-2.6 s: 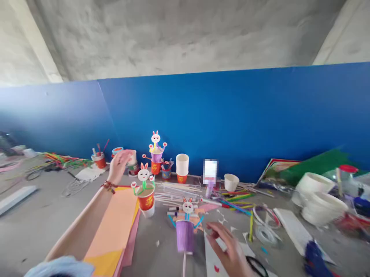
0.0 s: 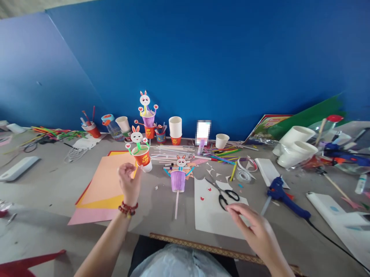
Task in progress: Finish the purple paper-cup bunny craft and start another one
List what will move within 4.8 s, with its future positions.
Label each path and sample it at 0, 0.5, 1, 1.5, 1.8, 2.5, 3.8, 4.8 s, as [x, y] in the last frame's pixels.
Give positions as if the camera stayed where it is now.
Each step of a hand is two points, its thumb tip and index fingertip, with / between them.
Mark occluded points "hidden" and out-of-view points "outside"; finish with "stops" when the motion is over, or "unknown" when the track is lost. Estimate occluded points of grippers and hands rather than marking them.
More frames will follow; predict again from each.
red paper-cup bunny with green arms: [142, 155] [132, 147] [180, 182] [179, 182] [181, 181] [183, 183] [142, 154] [141, 153]
left hand: [142, 167]/[133, 165] [141, 151]/[132, 142] [186, 191]/[184, 178] [189, 193]/[183, 180] [191, 195]/[185, 179] [191, 198]/[186, 179] [150, 164]/[141, 154] [130, 163]/[119, 155]
right hand: [232, 211]/[228, 210] [219, 209]/[213, 209] [187, 202]/[183, 207] [185, 208]/[182, 211] [186, 209]/[182, 211] [185, 206]/[181, 208] [191, 209]/[187, 209] [191, 215]/[184, 214]

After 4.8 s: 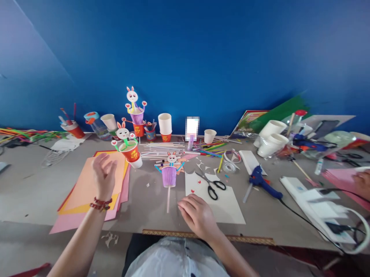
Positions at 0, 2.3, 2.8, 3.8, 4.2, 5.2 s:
purple paper-cup bunny with blue arms: [169, 174] [169, 174] [169, 174] [170, 174] [181, 184] [187, 201]
left hand: [120, 163]/[107, 155] [161, 192]/[164, 194] [156, 198]/[155, 202] [170, 184]/[164, 174] [179, 201]/[165, 179] [185, 209]/[177, 175]
right hand: [184, 207]/[177, 208] [286, 231]/[280, 222] [209, 201]/[202, 197] [176, 183]/[178, 177] [184, 196]/[185, 187] [194, 187]/[192, 183]

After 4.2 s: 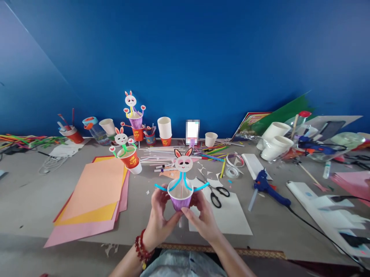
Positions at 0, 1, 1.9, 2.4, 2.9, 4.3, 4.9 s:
purple paper-cup bunny with blue arms: [181, 192] [188, 212] [188, 212] [181, 203] [182, 205] [181, 213] [180, 212]
left hand: [179, 211]/[164, 187] [185, 221]/[177, 183] [186, 220]/[181, 181] [179, 208]/[173, 181] [181, 211]/[177, 183] [174, 209]/[180, 182] [176, 218]/[179, 180]
right hand: [184, 206]/[185, 195] [195, 196]/[192, 191] [192, 193]/[190, 189] [208, 199]/[205, 192] [203, 193]/[201, 192] [196, 216]/[194, 212] [197, 227]/[194, 215]

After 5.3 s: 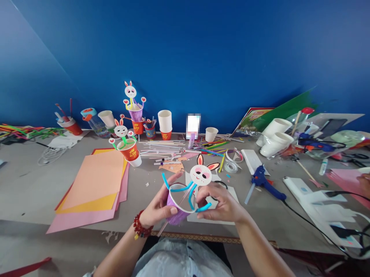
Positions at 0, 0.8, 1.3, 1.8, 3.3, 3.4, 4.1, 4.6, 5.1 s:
purple paper-cup bunny with blue arms: [180, 202] [176, 203] [176, 202] [176, 201] [178, 202] [178, 201] [181, 193] [189, 200] [186, 205]
left hand: [176, 209]/[178, 171] [174, 213]/[179, 170] [174, 211]/[180, 170] [173, 211]/[179, 170] [174, 212]/[181, 170] [174, 213]/[181, 170] [179, 208]/[178, 172] [171, 216]/[182, 187] [171, 230]/[173, 209]
right hand: [198, 221]/[198, 207] [192, 219]/[187, 207] [191, 215]/[193, 211] [192, 212]/[196, 214] [197, 209]/[201, 218] [198, 209]/[200, 218] [184, 216]/[192, 180] [193, 211]/[189, 184] [192, 218]/[186, 190]

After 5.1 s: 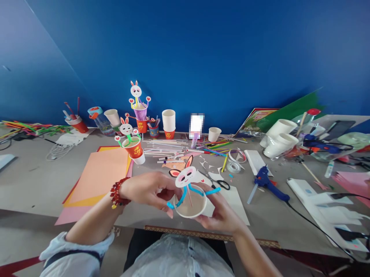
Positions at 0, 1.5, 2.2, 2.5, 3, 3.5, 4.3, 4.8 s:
purple paper-cup bunny with blue arms: [190, 201] [193, 196] [183, 183] [180, 179] [180, 177] [183, 172] [180, 178] [178, 185]
right hand: [195, 214]/[189, 187] [196, 207]/[191, 183] [185, 197]/[184, 179] [179, 195]/[178, 173] [179, 190]/[179, 170] [180, 185]/[184, 165] [193, 178]/[191, 164] [190, 198]/[191, 190]

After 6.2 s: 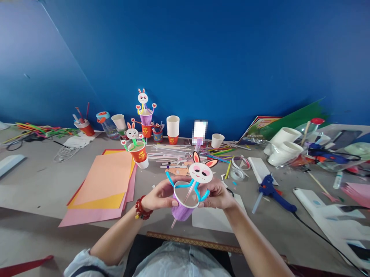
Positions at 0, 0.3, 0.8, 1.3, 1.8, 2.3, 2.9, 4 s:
purple paper-cup bunny with blue arms: [186, 198] [186, 189] [187, 184] [185, 191] [185, 195] [198, 194] [201, 194] [185, 184]
left hand: [177, 205]/[189, 180] [179, 197]/[184, 173] [178, 193]/[182, 170] [170, 195]/[177, 186] [174, 194]/[174, 191] [192, 205]/[198, 192] [197, 209]/[206, 200] [181, 185]/[180, 171]
right hand: [200, 208]/[202, 204] [201, 195]/[194, 173] [186, 198]/[188, 178] [184, 209]/[187, 178] [183, 213]/[183, 183] [197, 208]/[189, 181] [197, 211]/[187, 182] [184, 196]/[186, 177]

